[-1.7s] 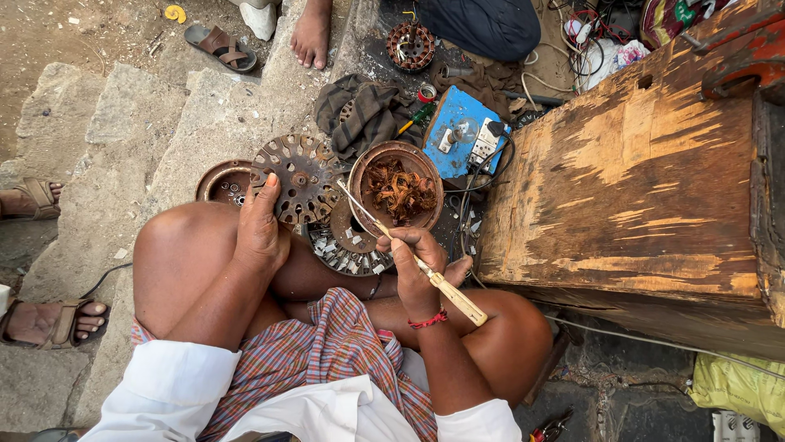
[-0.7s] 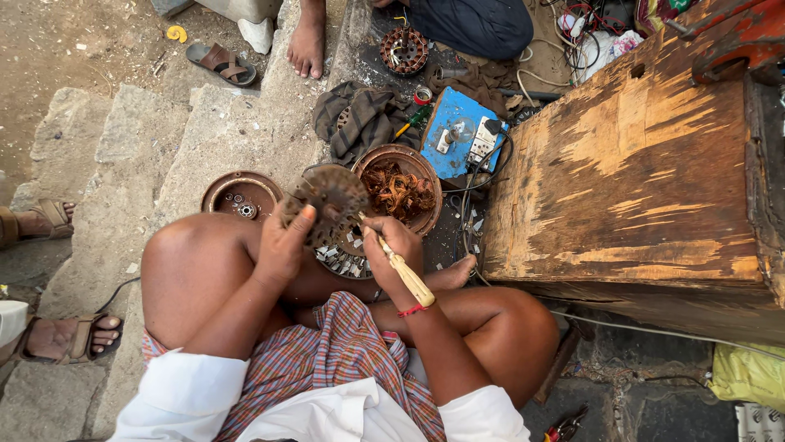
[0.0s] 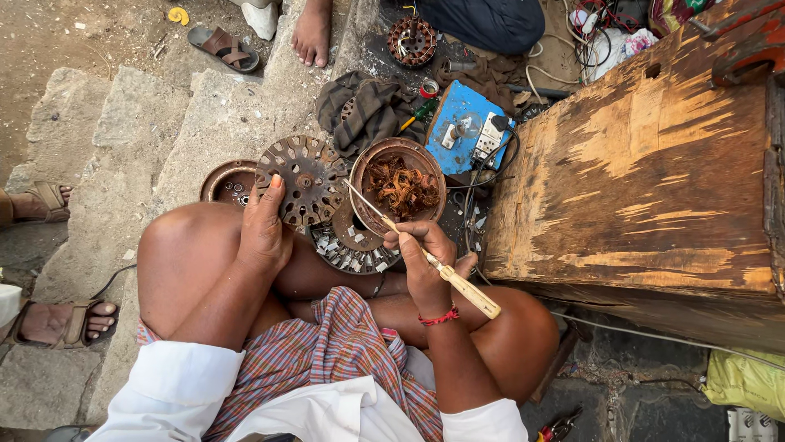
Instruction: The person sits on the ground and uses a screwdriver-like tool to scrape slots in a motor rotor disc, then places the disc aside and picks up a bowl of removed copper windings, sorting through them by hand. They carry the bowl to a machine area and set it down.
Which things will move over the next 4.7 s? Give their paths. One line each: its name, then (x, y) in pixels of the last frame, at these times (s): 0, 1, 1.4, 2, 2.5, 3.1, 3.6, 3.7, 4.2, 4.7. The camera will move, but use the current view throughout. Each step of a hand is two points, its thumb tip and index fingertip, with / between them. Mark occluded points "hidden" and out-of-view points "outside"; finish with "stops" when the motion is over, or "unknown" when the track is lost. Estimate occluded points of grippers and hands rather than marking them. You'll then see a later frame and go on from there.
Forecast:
long screwdriver with cream handle: (432, 259) (419, 270) (418, 269) (409, 275) (436, 264) (430, 277) (496, 272) (527, 274) (383, 259) (358, 245)
left hand: (274, 179)/(281, 166) (275, 180)/(281, 168) (275, 178)/(282, 168) (285, 185)/(289, 169) (285, 187)/(292, 171) (275, 177)/(284, 166) (273, 173)/(284, 163) (273, 174)/(287, 164) (272, 172)/(282, 158) (286, 175)/(300, 165)
right hand: (405, 233)/(399, 229) (395, 239)/(389, 234) (394, 239)/(389, 234) (380, 237)/(377, 231) (403, 235)/(398, 232) (406, 246)/(402, 241) (478, 237)/(482, 223) (501, 234)/(503, 223) (392, 264)/(413, 256) (366, 236)/(383, 228)

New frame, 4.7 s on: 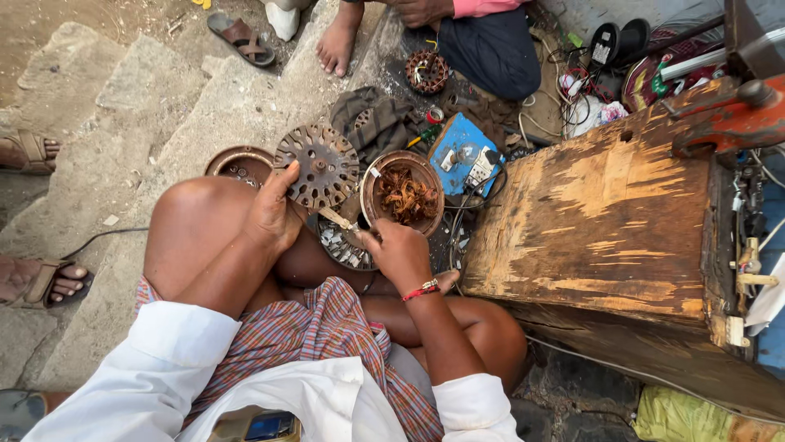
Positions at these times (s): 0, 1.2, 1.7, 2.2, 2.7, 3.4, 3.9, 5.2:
slotted metal rotor disc: (315, 167) (324, 204) (288, 181) (303, 182) (305, 184) (314, 197) (327, 159) (395, 106)
left hand: (294, 163)/(308, 156) (302, 204)/(311, 186) (265, 185)/(276, 175) (278, 186)/(288, 169) (281, 184)/(293, 172) (293, 198)/(302, 185) (313, 176)/(317, 153) (404, 101)/(401, 94)
right hand: (358, 234)/(374, 230) (358, 218)/(348, 217) (410, 201)/(411, 195) (380, 180)/(371, 169) (387, 156)/(383, 152) (472, 115)/(477, 100) (488, 267)/(483, 258) (477, 299)/(472, 289)

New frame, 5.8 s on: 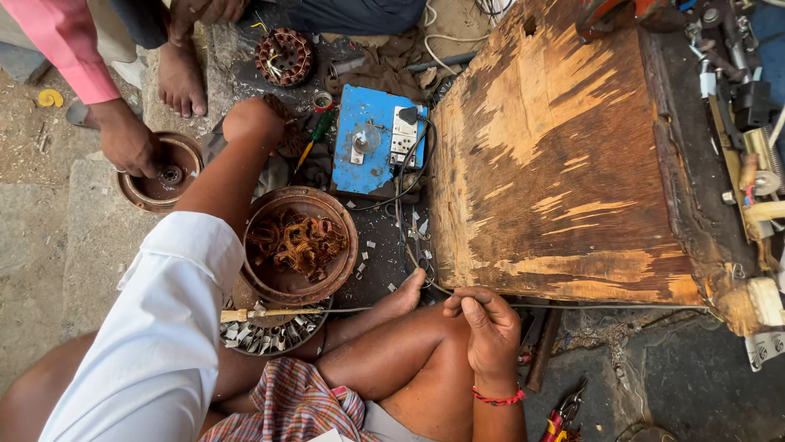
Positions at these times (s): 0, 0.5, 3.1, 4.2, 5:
small clump of copper wire: hidden outside outside outside (595, 433)
left hand: (272, 125)/(263, 124) (269, 110)/(261, 89) unknown
right hand: (469, 302)/(460, 291) (459, 302)/(450, 293) outside/(556, 422) outside (611, 432)/(620, 423)

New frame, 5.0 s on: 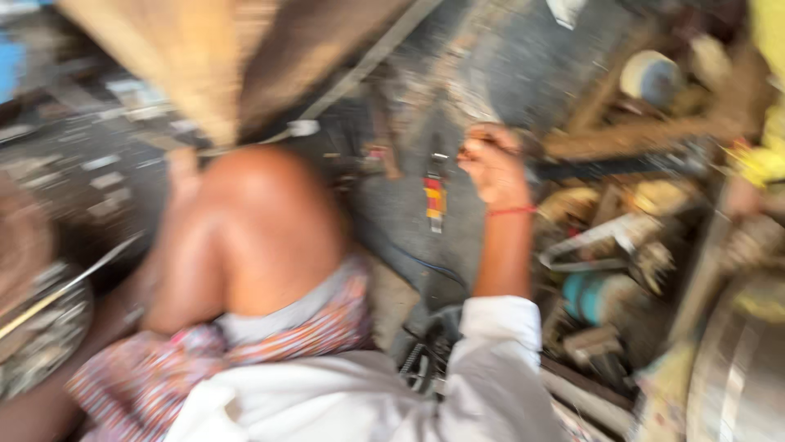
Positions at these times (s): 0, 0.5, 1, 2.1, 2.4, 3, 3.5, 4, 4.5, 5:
rusty bowl of copper windings: (10, 246) (10, 246) (29, 209) outside outside outside outside outside (13, 324) outside
small clump of copper wire: (467, 152) (186, 167) hidden hidden hidden hidden hidden hidden hidden hidden
right hand: (473, 144)/(477, 131) (208, 185)/(184, 164) (48, 218)/outside (12, 122)/outside outside (136, 198)/(140, 181) (136, 199)/(140, 191) (110, 181)/(118, 174) outside/(3, 284) (114, 143)/(113, 138)

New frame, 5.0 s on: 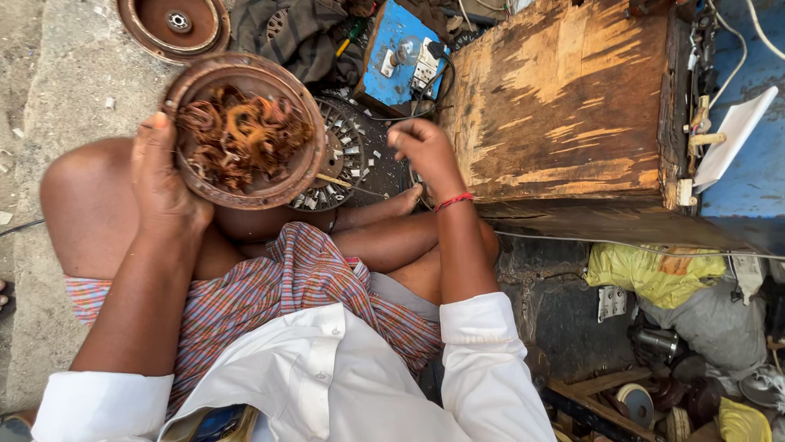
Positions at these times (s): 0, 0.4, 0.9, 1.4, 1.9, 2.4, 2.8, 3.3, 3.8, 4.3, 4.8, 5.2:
long screwdriver with cream handle: (331, 179) (331, 179) (331, 179) (331, 179) (331, 179) (331, 179) (331, 179) (331, 179) (331, 179) (318, 177) (378, 122) hidden
rusty bowl of copper windings: (243, 130) (166, 97) (160, 97) (163, 100) (178, 103) (188, 102) (213, 113) (252, 125) (221, 120) (198, 111) (190, 110) (184, 107)
left hand: (160, 116)/(167, 109) (68, 103)/(109, 64) (68, 108)/(106, 64) (66, 108)/(104, 70) (75, 100)/(108, 66) (94, 100)/(115, 79) (126, 106)/(134, 101) (175, 112)/(180, 109) (134, 108)/(140, 105) (105, 105)/(123, 80) (96, 116)/(125, 77) (86, 114)/(122, 78)
right hand: (392, 137)/(391, 135) (338, 177)/(343, 172) (344, 178)/(347, 166) (360, 175)/(358, 170) (327, 197)/(328, 191) (330, 194)/(334, 190) (350, 166)/(353, 166) (293, 100)/(290, 101) (389, 121)/(385, 120) (341, 192)/(347, 184) (390, 144)/(394, 144) (360, 142)/(361, 143)

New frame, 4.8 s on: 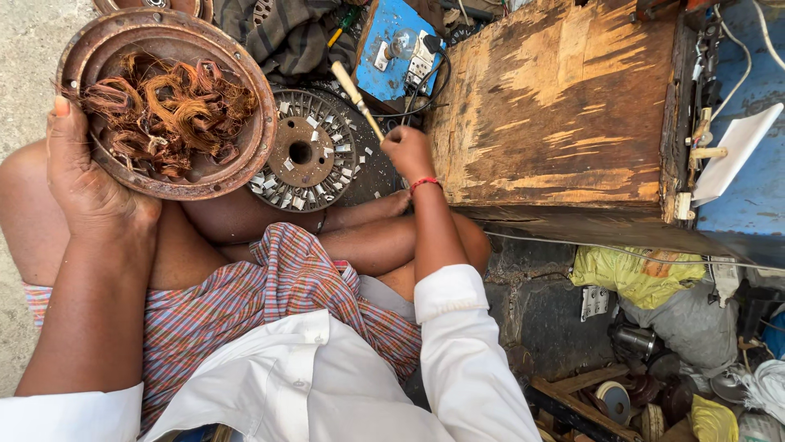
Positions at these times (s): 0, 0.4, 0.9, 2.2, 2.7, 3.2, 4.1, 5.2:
long screwdriver with cream handle: (369, 119) hidden hidden (274, 95) (274, 95) (274, 95) (274, 95) hidden
rusty bowl of copper windings: (167, 103) (160, 100) (149, 85) (156, 81) (156, 83) (160, 84) (150, 84) (176, 88)
dark ribbed wire spool: (299, 151) (299, 151) (308, 149) (345, 126) (354, 127) (374, 124) (360, 112) (378, 125)
left hand: (59, 108)/(93, 64) (48, 106)/(89, 65) (29, 97)/(69, 50) (45, 93)/(68, 62) (44, 89)/(63, 61) (46, 94)/(64, 69) (32, 99)/(65, 47) (59, 92)/(77, 82)
right hand: (381, 141)/(385, 140) (350, 137)/(351, 138) (352, 127)/(342, 136) (333, 113)/(350, 120) (351, 118)/(364, 122) (427, 107)/(422, 115) (418, 112)/(413, 125) (306, 145)/(305, 147)

